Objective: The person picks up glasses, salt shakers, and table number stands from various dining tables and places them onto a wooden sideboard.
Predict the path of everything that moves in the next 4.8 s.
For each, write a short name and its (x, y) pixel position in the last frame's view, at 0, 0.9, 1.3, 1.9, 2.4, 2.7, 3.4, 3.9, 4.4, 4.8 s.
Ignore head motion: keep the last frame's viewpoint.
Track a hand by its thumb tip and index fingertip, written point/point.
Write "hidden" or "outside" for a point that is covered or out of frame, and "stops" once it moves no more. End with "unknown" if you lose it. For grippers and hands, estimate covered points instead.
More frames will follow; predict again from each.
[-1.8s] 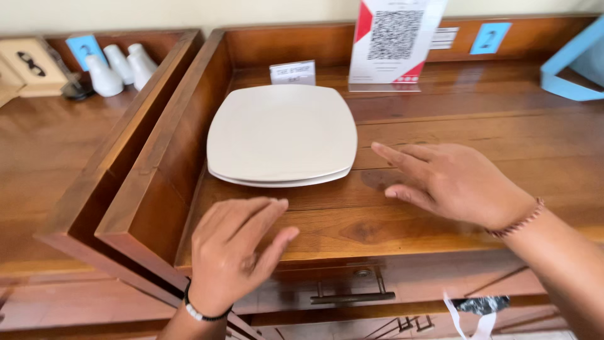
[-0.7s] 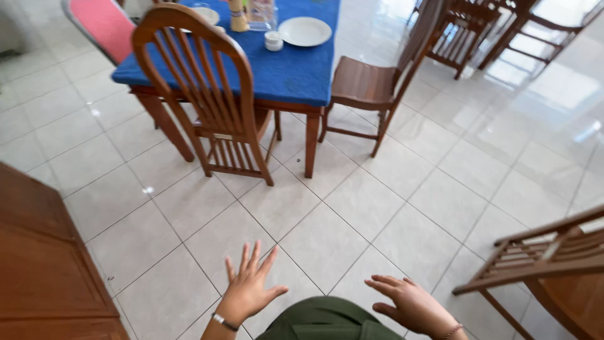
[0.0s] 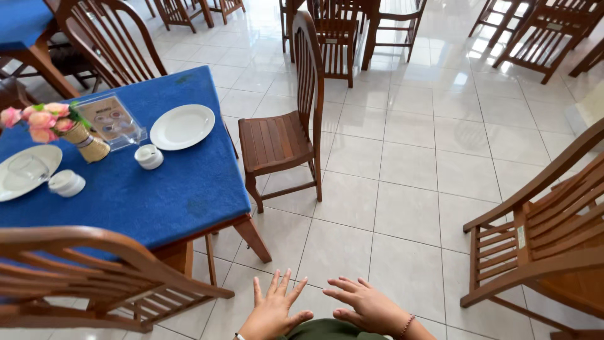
left hand: (312, 316)/(305, 279) (382, 256)/(383, 216) (393, 229)/(395, 195) (383, 201)/(382, 171) (381, 195)/(372, 168) (393, 168)/(388, 139) (399, 160)/(386, 147) (365, 128)/(349, 118) (341, 127)/(317, 124) (297, 118)/(274, 117)
right hand: (334, 315)/(326, 291) (393, 256)/(391, 230) (395, 222)/(386, 197) (442, 233)/(444, 213) (416, 182)/(404, 167) (420, 169)/(411, 153) (451, 137)/(441, 134) (406, 100)/(394, 99) (367, 104)/(357, 106) (308, 99)/(299, 97)

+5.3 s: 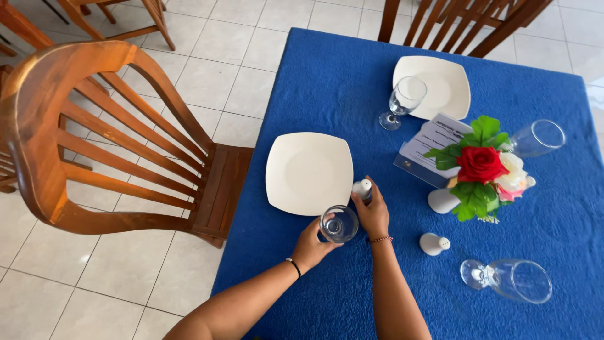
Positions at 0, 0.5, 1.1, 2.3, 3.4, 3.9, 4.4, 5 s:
clear stemmed glass: (338, 225) (277, 258) outside outside outside outside outside outside
white ceramic shaker: (362, 190) (345, 207) (174, 336) outside outside outside outside outside
left hand: (343, 243)/(335, 214) (326, 247)/(315, 225) (154, 324)/(140, 306) outside outside outside outside outside
right hand: (353, 194)/(368, 176) (352, 196)/(363, 186) (277, 264)/(279, 245) (5, 303)/(6, 292) outside outside outside outside

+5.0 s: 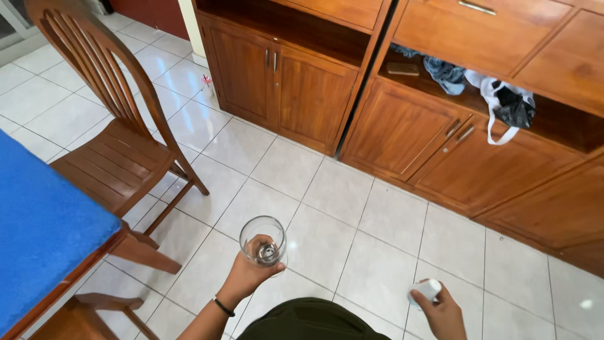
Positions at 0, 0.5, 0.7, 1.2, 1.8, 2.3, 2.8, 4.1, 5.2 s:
clear stemmed glass: (263, 242) (249, 150) (249, 109) (265, 52) (301, 5) outside (310, 0) outside (569, 1)
white ceramic shaker: (425, 292) (352, 135) (358, 103) (390, 51) outside outside outside hidden hidden
left hand: (286, 266)/(275, 248) (269, 169)/(258, 159) (267, 130)/(257, 120) (285, 74)/(276, 64) (317, 30)/(308, 16) (319, 19)/(315, 15) (320, 21)/(317, 18) (356, 19)/(363, 8) outside
right hand: (413, 290)/(421, 285) (344, 144)/(347, 139) (349, 111)/(353, 108) (386, 59)/(385, 53) outside outside outside outside (523, 27)/(526, 30)

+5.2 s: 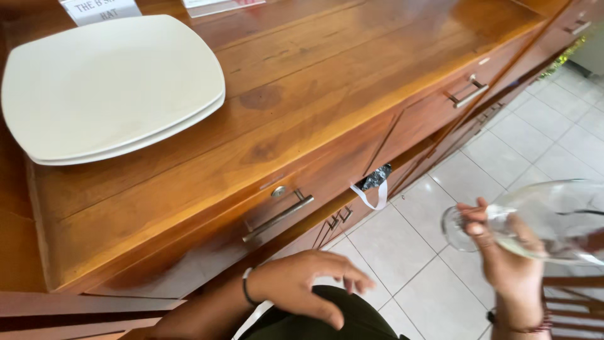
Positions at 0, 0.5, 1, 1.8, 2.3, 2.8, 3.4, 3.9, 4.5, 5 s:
clear stemmed glass: (533, 223) (532, 4) outside outside outside outside outside hidden hidden hidden
left hand: (338, 326)/(367, 286) (391, 278)/(384, 252) (376, 248)/(359, 239) (307, 251)/(269, 234) (272, 278)/(251, 258) (256, 310)/(253, 278) (435, 189)/(406, 158) (470, 278)/(483, 211) outside outside
right hand: (469, 225)/(469, 220) outside outside outside outside outside (544, 77)/(531, 24) (514, 297)/(524, 267) outside outside

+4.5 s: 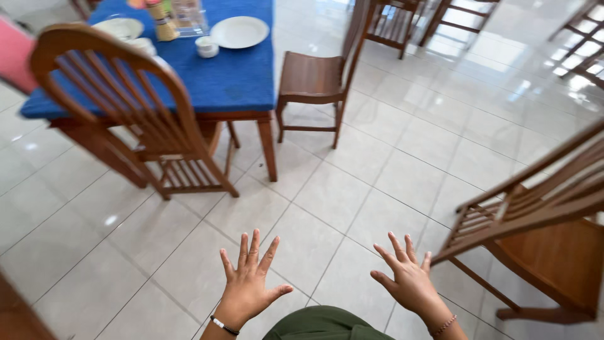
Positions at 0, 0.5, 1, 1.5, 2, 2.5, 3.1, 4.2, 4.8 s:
left hand: (292, 289)/(274, 238) (358, 221)/(357, 180) (386, 170)/(388, 136) (424, 118)/(428, 93) (413, 90)/(408, 66) (378, 99)/(359, 81) (348, 69)/(332, 63) (371, 67)/(366, 57) (367, 53)/(360, 43)
right hand: (370, 275)/(373, 248) (436, 250)/(440, 228) (458, 206)/(465, 189) (482, 177)/(492, 165) (443, 86)/(445, 71) (435, 94)/(434, 87) (386, 70)/(380, 67) (382, 50)/(379, 49) (400, 55)/(396, 60)

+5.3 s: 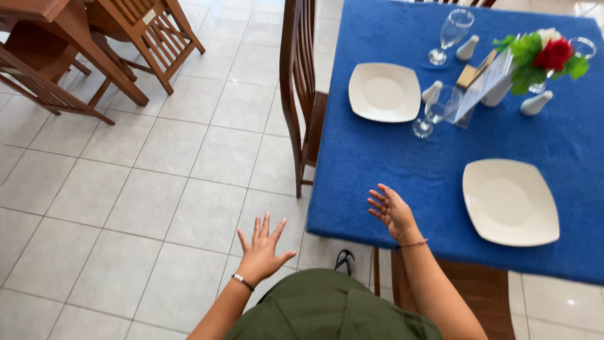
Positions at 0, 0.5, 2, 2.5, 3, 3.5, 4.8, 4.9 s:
white square plate: (384, 92) (372, 93) (333, 235) (332, 230) (333, 237) (320, 234) (337, 131) (334, 130)
white square plate: (510, 202) (510, 202) (510, 202) (481, 251) (475, 264) (410, 242) (332, 190) (332, 193)
left hand: (294, 258)/(283, 224) (296, 240)/(284, 217) (292, 239)/(292, 236) (292, 238)/(293, 237) (292, 238)/(294, 232) (286, 239)/(288, 234) (303, 196)/(304, 194) (303, 196)/(303, 195)
right hand: (387, 189)/(378, 186) (379, 139)/(372, 142) (401, 244)/(398, 247) (508, 280)/(534, 295) (507, 298)/(501, 293) (459, 260)/(453, 252) (357, 252)/(355, 263) (354, 256)/(354, 268)

